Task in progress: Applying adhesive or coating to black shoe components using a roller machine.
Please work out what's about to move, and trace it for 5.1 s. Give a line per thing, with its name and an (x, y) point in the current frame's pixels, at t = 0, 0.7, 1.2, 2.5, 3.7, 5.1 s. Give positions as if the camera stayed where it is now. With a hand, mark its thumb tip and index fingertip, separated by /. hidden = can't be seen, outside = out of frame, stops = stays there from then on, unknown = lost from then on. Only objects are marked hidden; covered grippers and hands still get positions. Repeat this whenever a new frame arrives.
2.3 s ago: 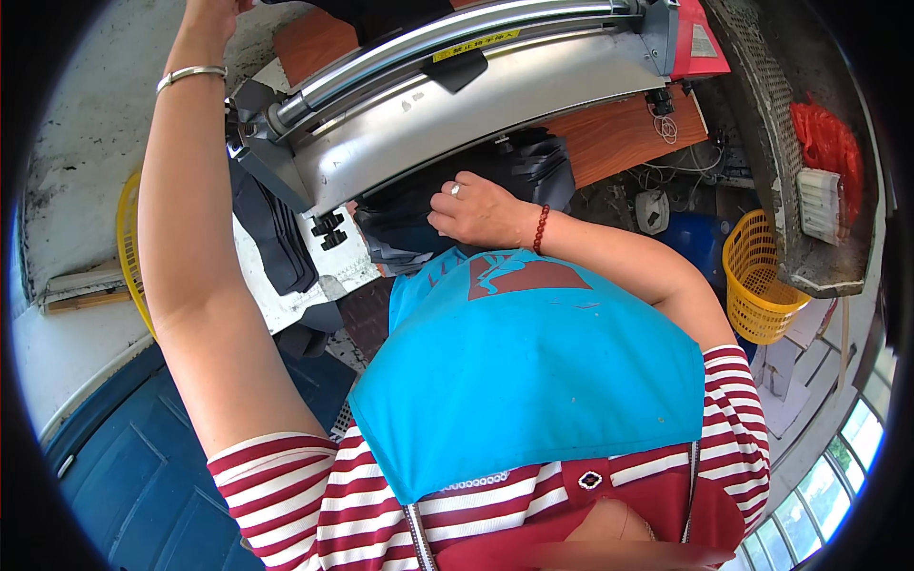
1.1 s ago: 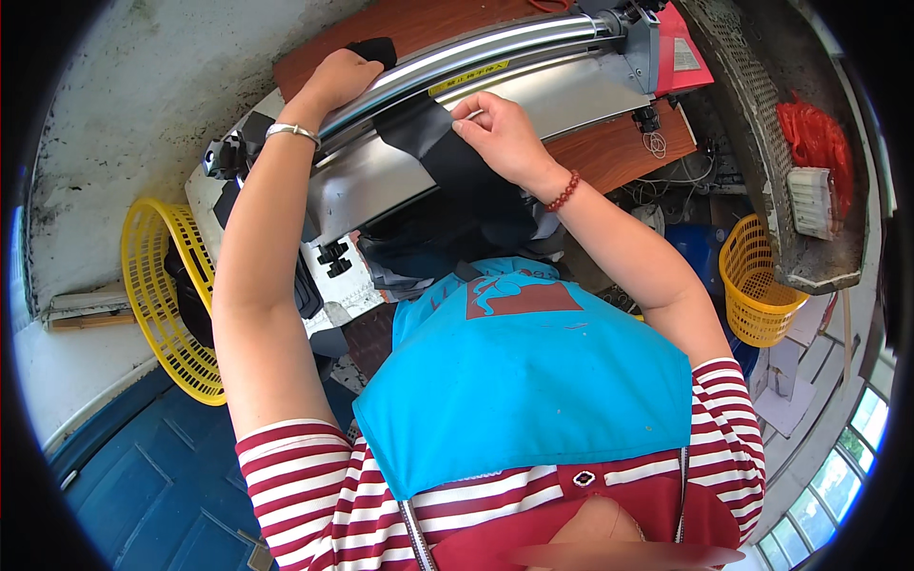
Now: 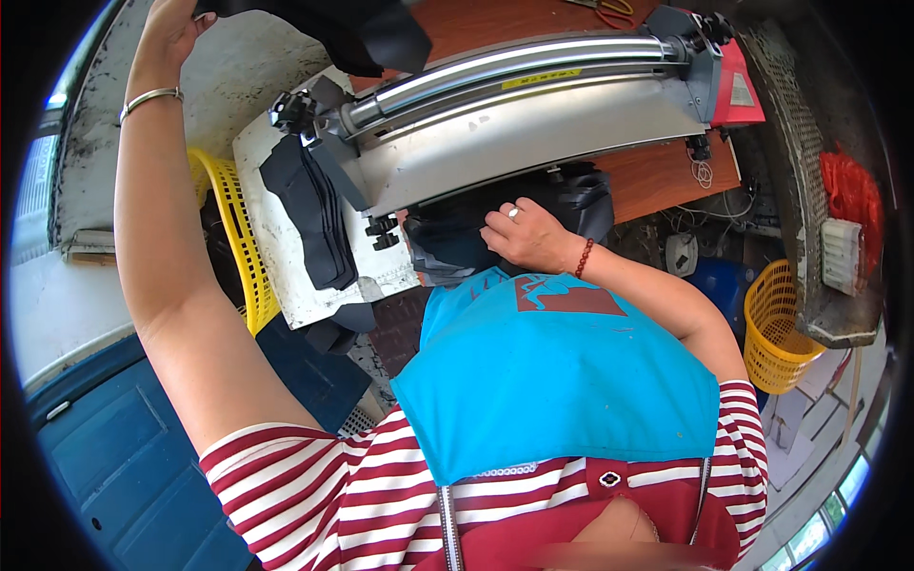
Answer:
black shoe piece: (336, 26) (298, 189) (299, 203) hidden hidden hidden
black shoe piece: hidden hidden hidden hidden (537, 148) (408, 39)
left hand: outside (295, 251)/(295, 242) (325, 278)/(321, 263) (423, 7)/(421, 9) (451, 47)/(445, 55) outside
right hand: (498, 242)/(496, 237) (497, 243)/(497, 238) (497, 246)/(495, 244) (511, 220)/(509, 209) (544, 119)/(547, 109) (484, 243)/(487, 235)

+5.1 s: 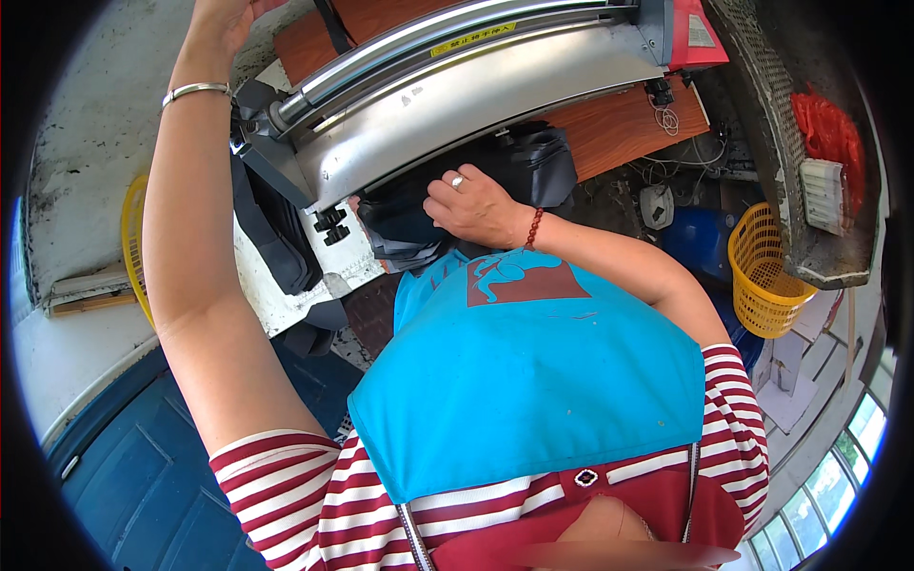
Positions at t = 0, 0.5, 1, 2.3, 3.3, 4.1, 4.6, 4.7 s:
black shoe piece: hidden hidden (451, 124) (309, 21) hidden hidden hidden hidden
black shoe piece: hidden hidden hidden (443, 175) (427, 56) (353, 28) (365, 17) (371, 22)
black shoe piece: hidden hidden hidden hidden hidden hidden (429, 185) (449, 154)
left hand: outside outside (382, 31)/(366, 50) outside outside (323, 5)/(337, 1) (349, 32)/(357, 28) (359, 33)/(363, 35)
right hand: (442, 220)/(443, 211) (445, 231)/(450, 219) (451, 96)/(451, 89) (463, 159)/(472, 153) (438, 218)/(434, 207) (440, 213)/(441, 211) (454, 167)/(456, 161) (464, 138)/(465, 131)

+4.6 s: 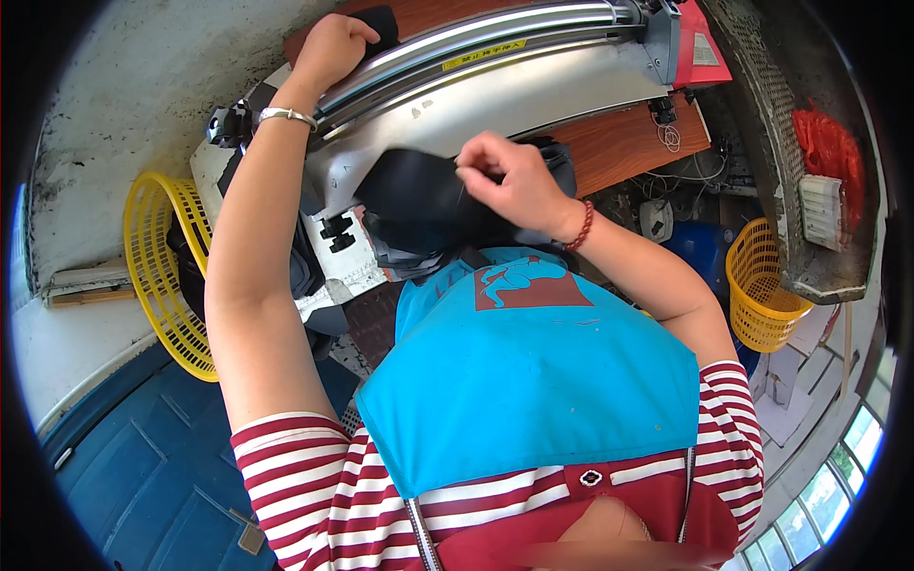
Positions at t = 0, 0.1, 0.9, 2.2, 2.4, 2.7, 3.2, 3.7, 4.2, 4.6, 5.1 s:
black shoe piece: (436, 197) (456, 168) (449, 92) outside (369, 25) (331, 40) (368, 37) (377, 34) hidden hidden hidden
black shoe piece: hidden hidden hidden hidden hidden hidden hidden (455, 139) (463, 99) (362, 40) (301, 38)
left hand: (361, 40)/(368, 37) (371, 42)/(374, 44) (395, 49)/(393, 48) outside outside unknown
right hand: (461, 181)/(462, 175) (471, 152)/(472, 145) (481, 122)/(483, 113) outside (474, 47)/(461, 35) (449, 229)/(433, 213) (442, 229)/(441, 221) (456, 104)/(458, 91) (453, 218)/(451, 207) (443, 224)/(439, 213) (469, 169)/(463, 129)

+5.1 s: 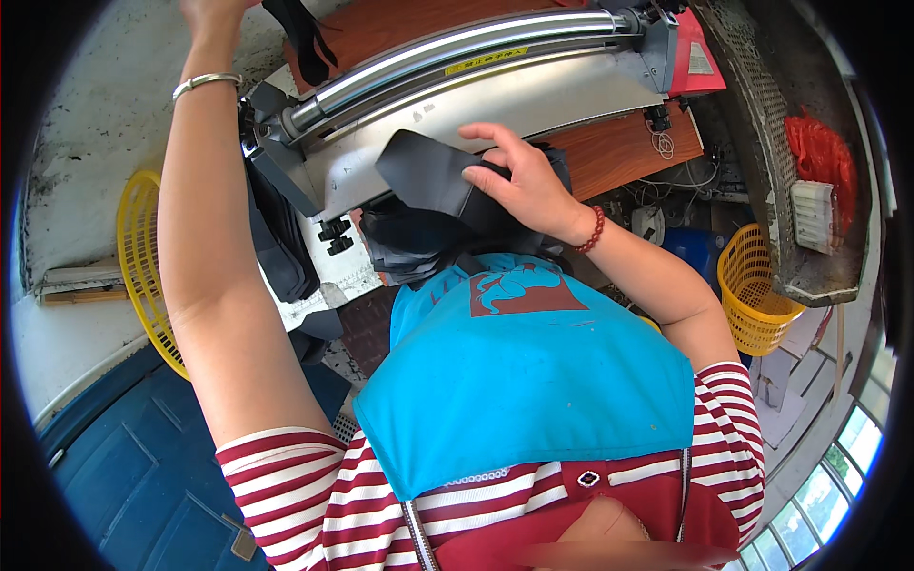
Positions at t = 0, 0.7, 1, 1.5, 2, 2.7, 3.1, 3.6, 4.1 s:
black shoe piece: (450, 183) (459, 125) (428, 76) (329, 22) (376, 32) hidden hidden hidden hidden
black shoe piece: hidden hidden hidden (425, 216) (467, 135) (357, 31) (157, 69) (222, 177) (234, 207)
left hand: outside (368, 26)/(364, 32) outside outside (391, 51)/(374, 63) outside unknown
right hand: (469, 173)/(464, 134) (479, 128)/(480, 119) (430, 221)/(431, 209) (452, 206)/(446, 182) (473, 106)/(472, 97) (457, 219)/(446, 199) (462, 235)/(452, 217) stops

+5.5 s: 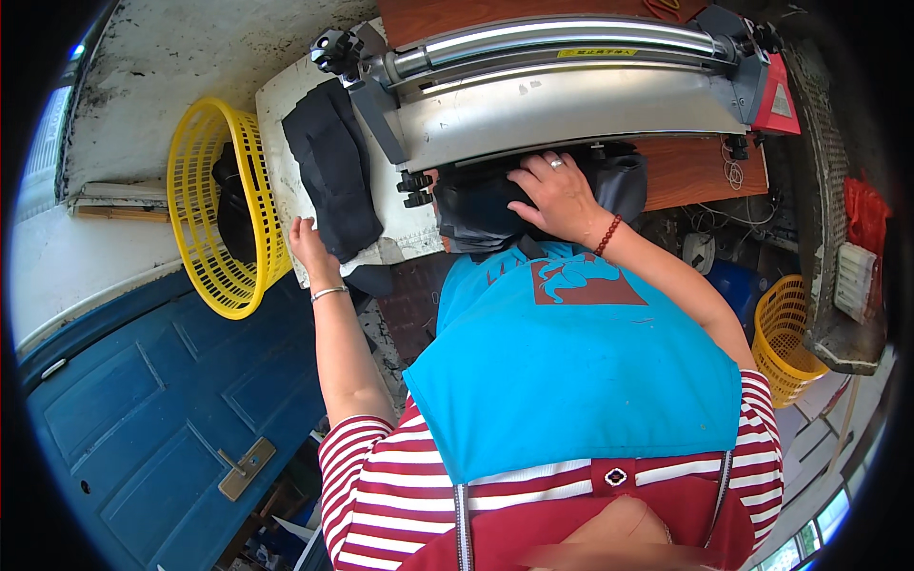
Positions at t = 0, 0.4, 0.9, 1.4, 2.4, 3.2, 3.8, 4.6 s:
black shoe piece: hidden hidden hidden hidden hidden (559, 143) (553, 87) outside
left hand: (310, 216)/(303, 214) (291, 172)/(270, 152) (492, 19)/outside (552, 18)/(519, 28) (565, 15)/(526, 27) (539, 13)/(505, 31) outside outside
right hand: (513, 208)/(512, 177) (513, 203)/(510, 183) (522, 192)/(516, 177) (512, 202)/(500, 183) (515, 201)/(518, 186) (575, 131)/(579, 123) (561, 167)/(565, 157) (581, 125)/(580, 117)

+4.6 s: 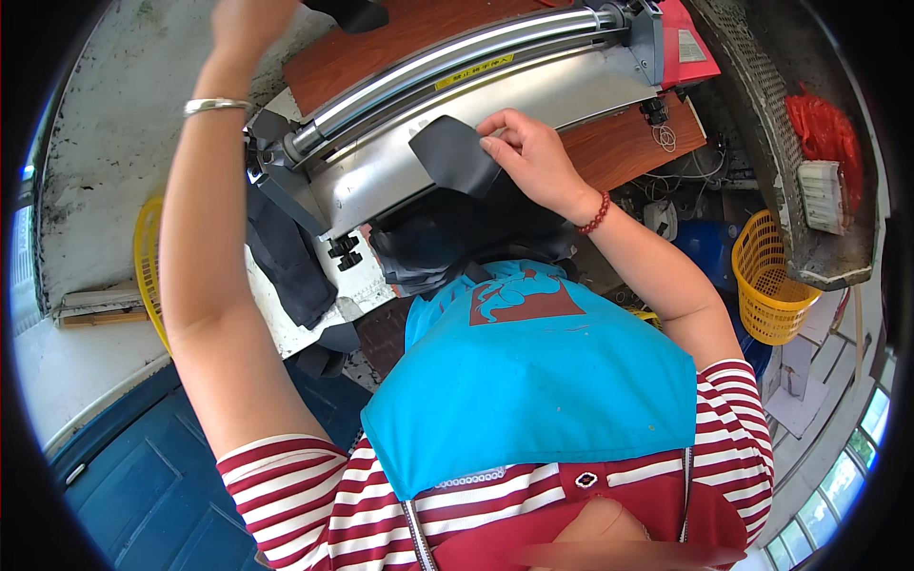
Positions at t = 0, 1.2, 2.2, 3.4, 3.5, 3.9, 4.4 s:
black shoe piece: (471, 168) (396, 41) hidden hidden hidden hidden hidden
black shoe piece: hidden hidden (463, 125) (384, 40) (391, 41) (386, 46) hidden
black shoe piece: hidden hidden hidden hidden hidden (438, 238) (469, 149)
left hand: outside outside (367, 45)/(365, 50) (358, 49)/(371, 44) (370, 50)/(376, 47) (375, 53)/(376, 57) (396, 55)/(382, 77)
right hand: (480, 146)/(478, 139) (437, 225)/(437, 221) (484, 136)/(484, 125) (446, 238)/(448, 236) (446, 239)/(449, 237) (445, 233)/(445, 229) (464, 112)/(466, 104)

